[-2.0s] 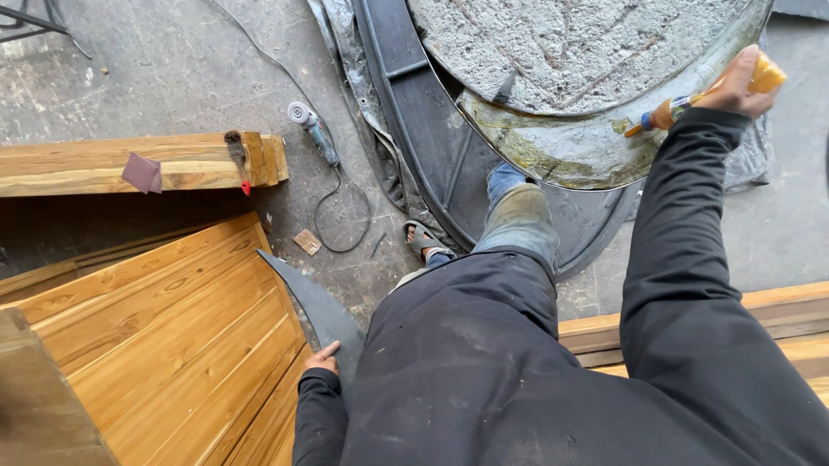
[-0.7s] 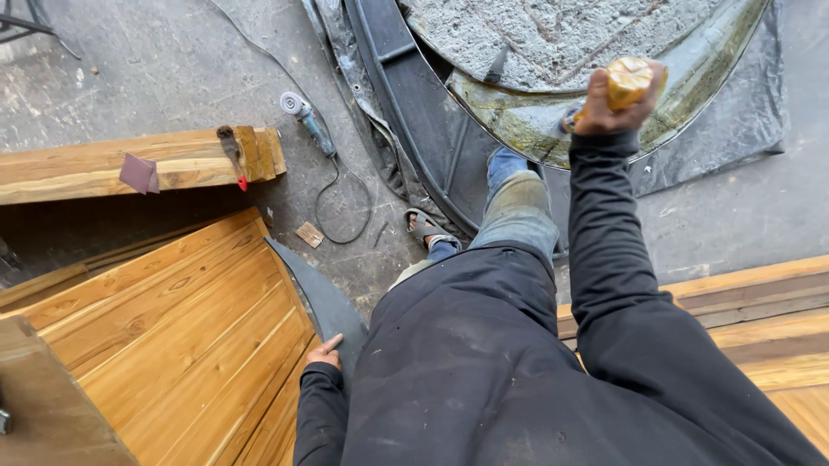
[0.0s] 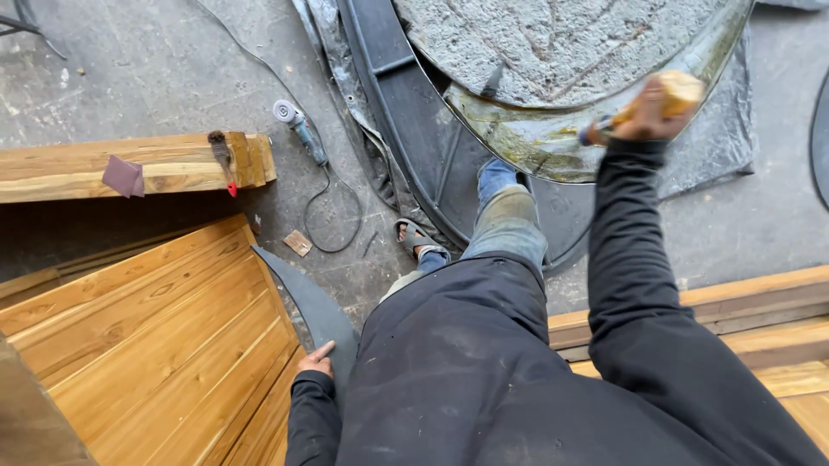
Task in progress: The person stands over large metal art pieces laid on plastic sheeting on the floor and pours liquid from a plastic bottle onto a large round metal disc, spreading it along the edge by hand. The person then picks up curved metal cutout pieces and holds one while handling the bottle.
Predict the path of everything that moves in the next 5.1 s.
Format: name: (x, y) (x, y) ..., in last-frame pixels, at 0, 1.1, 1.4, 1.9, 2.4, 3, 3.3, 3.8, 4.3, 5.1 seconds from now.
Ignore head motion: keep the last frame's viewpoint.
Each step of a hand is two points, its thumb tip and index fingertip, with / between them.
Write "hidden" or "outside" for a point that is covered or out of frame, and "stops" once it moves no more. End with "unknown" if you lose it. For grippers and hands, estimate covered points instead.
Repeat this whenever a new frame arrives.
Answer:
plastic bottle of amber glue: (648, 106) (621, 104) (608, 139) (658, 101) (582, 35) outside outside stops
dark gray crescent-shaped cutout: (330, 324) (328, 335) (326, 331) (330, 321) (337, 314) (342, 310) (349, 303) (352, 289) (333, 283) (348, 310)
small dark spreader scrap: (492, 80) (492, 80) (492, 80) (492, 80) (492, 80) (492, 80) (492, 80) (492, 80) (492, 80) (486, 108)
left hand: (322, 362)/(330, 340) (319, 373)/(328, 352) (315, 369)/(323, 347) (319, 359)/(330, 340) (331, 352)/(340, 334) (341, 347)/(348, 329) (347, 334)/(353, 317) (348, 309)/(355, 296) (322, 297)/(327, 283) (335, 328)/(341, 311)
right hand: (651, 78)/(671, 78) (611, 80)/(654, 69) (586, 122)/(613, 110) (704, 63)/(701, 59) (579, 8)/(566, 8) outside (620, 15)/(561, 16) (664, 323)/(651, 321) (496, 134)/(488, 119) (488, 113)/(495, 107)

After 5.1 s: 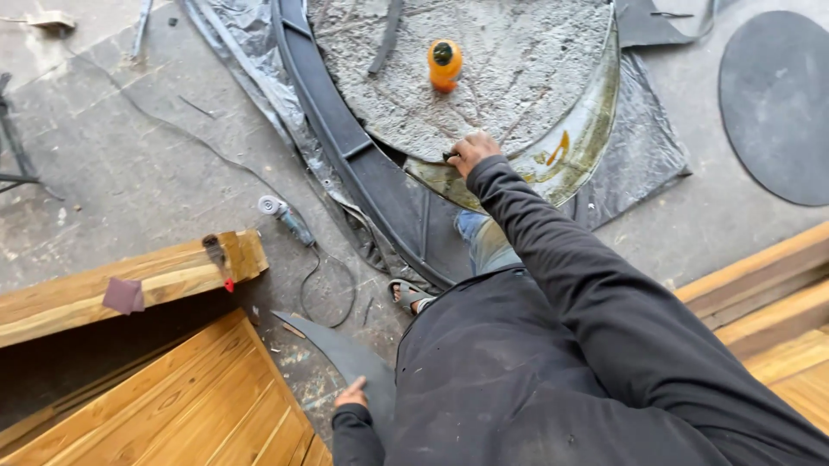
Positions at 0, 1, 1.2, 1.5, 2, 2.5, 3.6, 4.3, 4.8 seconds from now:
dark gray crescent-shaped cutout: (368, 371) (381, 355) (381, 351) (377, 368) (377, 347) (377, 358) (372, 363) (373, 364) (373, 355)
small dark spreader scrap: (449, 157) (548, 162) (512, 178) (578, 118) (527, 155) (550, 143) hidden hidden hidden
left hand: (359, 393)/(361, 374) (373, 373)/(373, 359) (384, 377)/(384, 363) (366, 393)/(370, 375) (370, 376)/(374, 357) (368, 388)/(371, 368) (372, 389)/(374, 373) (370, 391)/(372, 375) (369, 379)/(371, 365)
right hand: (454, 156)/(458, 150) (541, 171)/(543, 166) (512, 182)/(509, 174) (583, 122)/(579, 114) (535, 154)/(530, 148) (554, 138)/(549, 138) (439, 182)/(436, 179) (507, 195)/(504, 199) (531, 183)/(533, 185)

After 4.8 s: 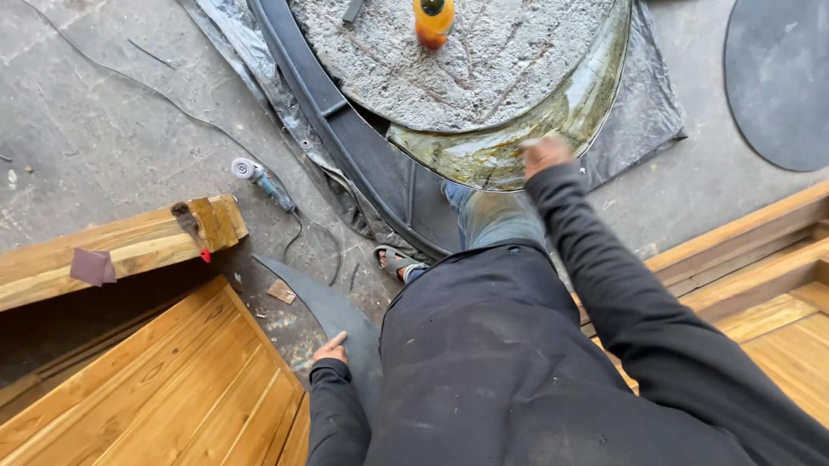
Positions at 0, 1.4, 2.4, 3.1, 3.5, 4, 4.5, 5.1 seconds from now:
dark gray crescent-shaped cutout: (350, 325) (365, 293) (370, 301) (362, 310) (366, 310) (368, 315) (367, 310) (364, 316)
left hand: (345, 349)/(348, 334) (352, 323)/(360, 304) (360, 327)/(366, 308) (350, 337)/(357, 319) (352, 337)/(358, 318) (353, 339)/(360, 321) (356, 335)/(362, 317) (353, 343)/(358, 325)
right hand: (525, 151)/(527, 153) (639, 37)/(629, 37) (543, 177)/(533, 174) (594, 100)/(590, 95) (633, 61)/(618, 55) (639, 50)/(630, 50) (537, 153)/(522, 152) (591, 107)/(569, 105)

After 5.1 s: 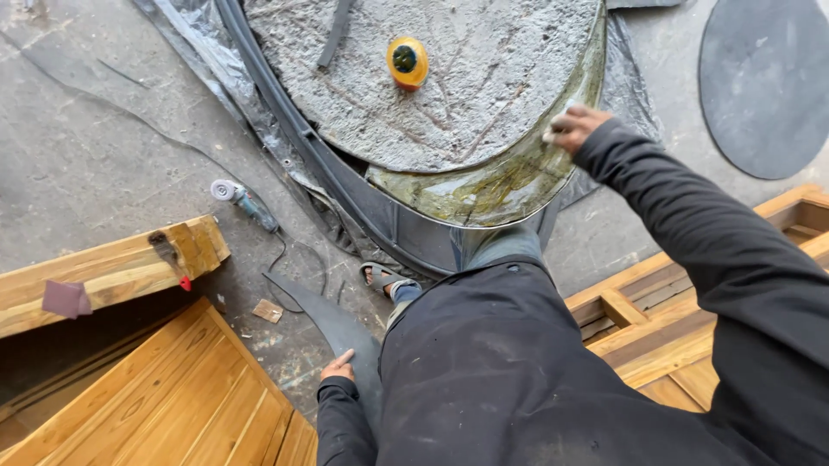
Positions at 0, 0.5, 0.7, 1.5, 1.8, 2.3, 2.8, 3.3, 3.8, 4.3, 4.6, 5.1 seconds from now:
dark gray crescent-shaped cutout: (355, 340) (353, 329) (356, 324) (355, 332) (351, 332) (357, 334) (343, 343) (339, 345) (341, 346) (339, 340) (343, 348) (342, 324)
left hand: (345, 368)/(350, 349) (343, 356)/(348, 338) (350, 351)/(353, 336) (343, 359)/(350, 341) (340, 360)/(346, 341) (343, 362)/(349, 343) (339, 372)/(343, 357) (333, 378)/(336, 358) (335, 376)/(339, 357) (335, 367)/(340, 353) (333, 374)/(339, 356) (325, 339)/(333, 325)
right hand: (564, 135)/(542, 134) (565, 126)/(559, 126) (537, 189)/(538, 193) (585, 93)/(585, 96) (579, 135)/(569, 134) (524, 191)/(516, 186) (522, 198)/(528, 205) (520, 212)/(515, 211) (541, 193)/(543, 197) (541, 186)/(545, 188) (488, 207)/(485, 205) (520, 194)/(516, 182)

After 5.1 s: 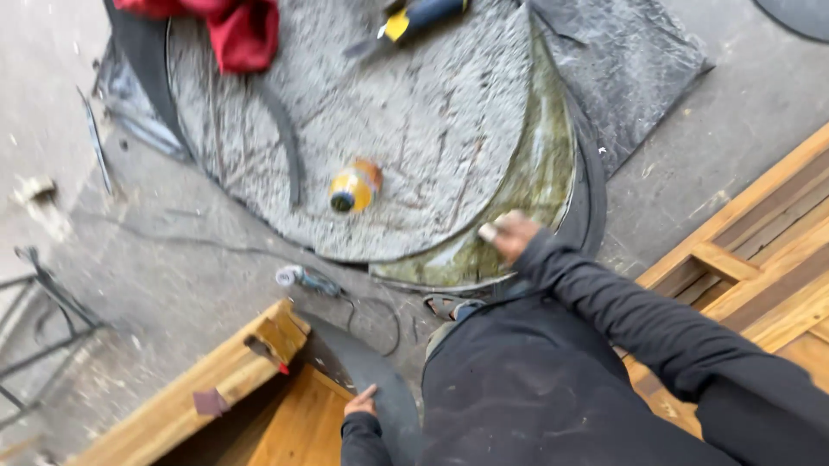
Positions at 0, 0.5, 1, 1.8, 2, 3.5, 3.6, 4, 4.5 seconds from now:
dark gray crescent-shaped cutout: (381, 379) (314, 364) (96, 315) (146, 335) (309, 335) (481, 262) (484, 261) (499, 299) outside
small dark spreader scrap: hidden hidden (424, 263) (351, 208) stops
left hand: (369, 398)/(373, 383) (301, 386)/(309, 369) (110, 361)/(72, 340) (152, 344)/(142, 329) (271, 365)/(274, 354) (350, 303)/(295, 294) (350, 304)/(298, 294) (285, 321)/(270, 302) outside/(246, 398)
right hand: (491, 237)/(483, 228) (532, 201)/(524, 186) (443, 267)/(445, 257) (329, 323)/(345, 282) (359, 330)/(375, 275) (570, 192)/(570, 189) (569, 196)/(569, 192) (580, 274)/(586, 247) outside

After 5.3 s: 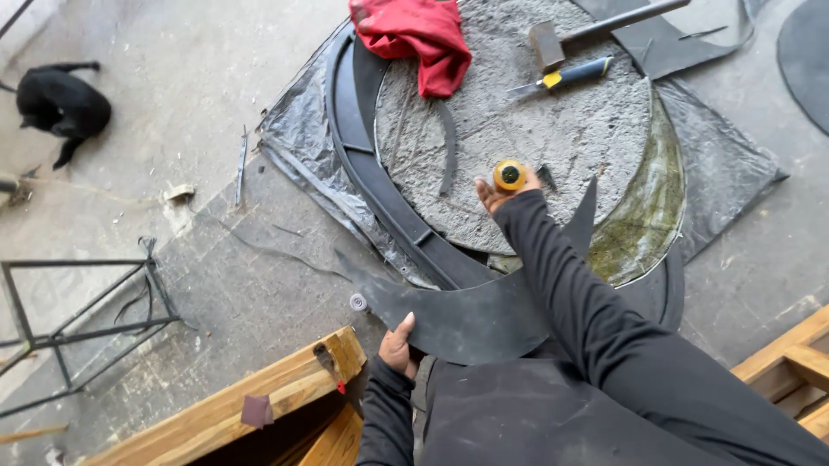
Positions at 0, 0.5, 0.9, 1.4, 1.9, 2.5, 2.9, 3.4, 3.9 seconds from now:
plastic bottle of amber glue: (509, 177) (538, 207) outside (736, 274) (825, 285) (784, 259) (785, 271) (722, 239) (721, 231)
dark gray crescent-shaped cutout: (490, 321) (453, 281) (479, 267) (518, 311) (524, 320) (503, 302) (494, 286) (490, 288) (494, 207)
left hand: (410, 314)/(415, 311) (392, 286)/(413, 271) (384, 293)/(409, 280) (417, 321)/(434, 310) (428, 329)/(446, 318) (412, 324)/(431, 315) (400, 324)/(419, 308) (404, 330)/(414, 307) (420, 221)/(433, 212)
right hand: (530, 163)/(500, 177) (559, 209)/(516, 161) outside outside/(818, 211) outside outside/(782, 210) (770, 261)/(773, 248) (761, 219)/(722, 224) (773, 215)/(723, 221)

